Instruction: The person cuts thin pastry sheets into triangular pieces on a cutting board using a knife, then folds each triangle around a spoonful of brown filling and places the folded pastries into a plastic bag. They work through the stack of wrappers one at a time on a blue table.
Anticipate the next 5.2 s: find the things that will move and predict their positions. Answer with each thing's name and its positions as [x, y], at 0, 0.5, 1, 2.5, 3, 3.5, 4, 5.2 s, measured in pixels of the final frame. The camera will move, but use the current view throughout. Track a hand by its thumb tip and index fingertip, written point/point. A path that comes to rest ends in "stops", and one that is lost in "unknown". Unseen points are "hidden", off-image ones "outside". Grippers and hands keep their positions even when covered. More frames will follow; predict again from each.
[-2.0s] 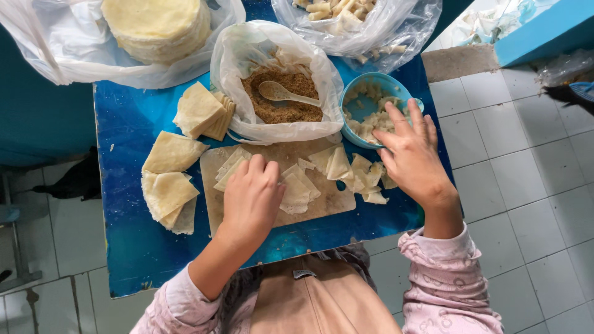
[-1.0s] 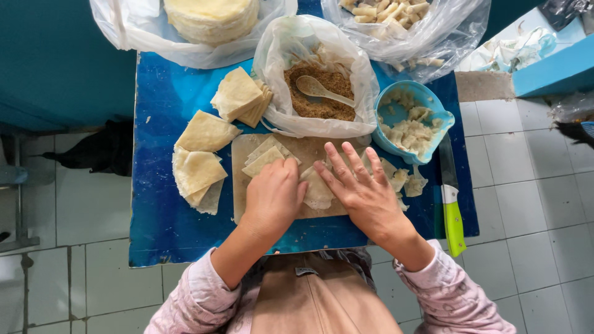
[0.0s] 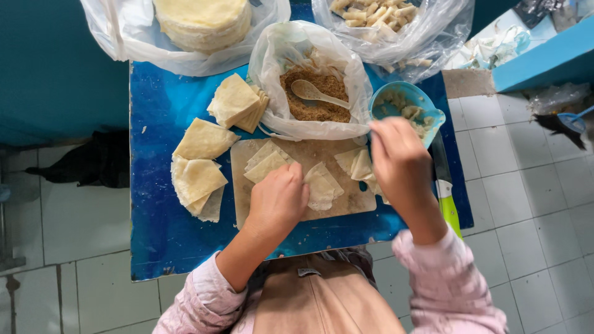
small plastic spoon: [316, 94] [322, 85] [324, 89] [400, 104] stops
left hand: [306, 185]/[296, 180] [304, 185]/[296, 183] [302, 183]/[295, 182] [309, 191]/[305, 190] [308, 192]/[310, 187] [298, 211]/[311, 182] [306, 201]/[310, 192] [303, 197]/[309, 185]
right hand: [375, 138]/[372, 131] [338, 90]/[340, 90] [342, 86]/[343, 86] [341, 186]/[349, 188] [336, 188]/[337, 178] [328, 209]/[327, 195] [327, 194]/[335, 194] [328, 191]/[328, 185]

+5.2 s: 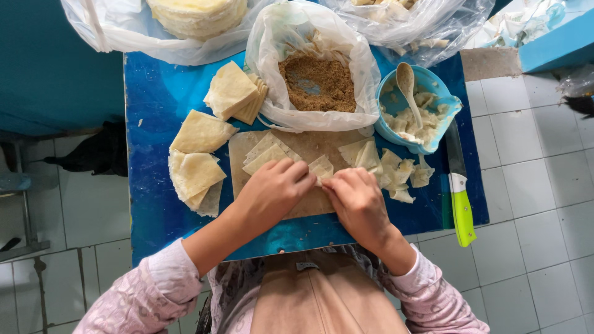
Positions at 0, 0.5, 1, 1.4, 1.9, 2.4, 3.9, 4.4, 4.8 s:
thin triangular pastry wrapper: [321, 172] [321, 171] [321, 189] [322, 187] [326, 180] [330, 93] hidden hidden hidden
left hand: [302, 192]/[308, 180] [305, 183]/[307, 177] [302, 213]/[309, 192] [305, 213]/[311, 180] [313, 192]/[314, 157] [250, 155]/[238, 117] [255, 180]/[257, 161] [253, 182]/[255, 159] [185, 184]/[178, 169]
right hand: [328, 187]/[327, 181] [328, 185]/[330, 179] [330, 207]/[328, 191] [325, 200]/[327, 187] [328, 196]/[325, 175] [347, 105]/[348, 97] [335, 173]/[323, 158] [309, 173]/[286, 146] [237, 185]/[233, 175]

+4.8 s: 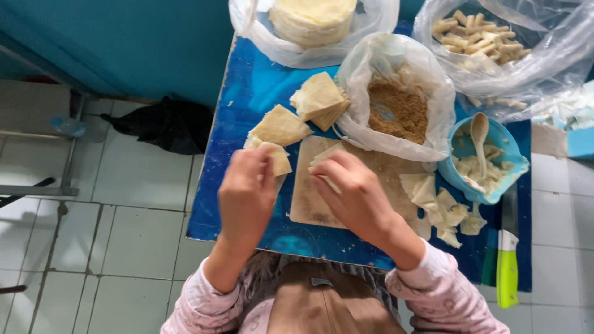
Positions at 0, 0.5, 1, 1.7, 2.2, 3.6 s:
thin triangular pastry wrapper: [272, 158] [262, 162] [257, 168] [263, 166] [341, 164] [330, 193]
left hand: [270, 166]/[272, 150] [242, 177]/[242, 173] [245, 174]/[252, 162] [248, 181]/[258, 164] [248, 188]/[262, 185] [308, 195]/[297, 192]
right hand: [316, 180]/[316, 170] [276, 144]/[274, 141] [280, 160]/[266, 156] [266, 172]/[266, 172] [352, 170]/[349, 172] [346, 198]/[349, 196]

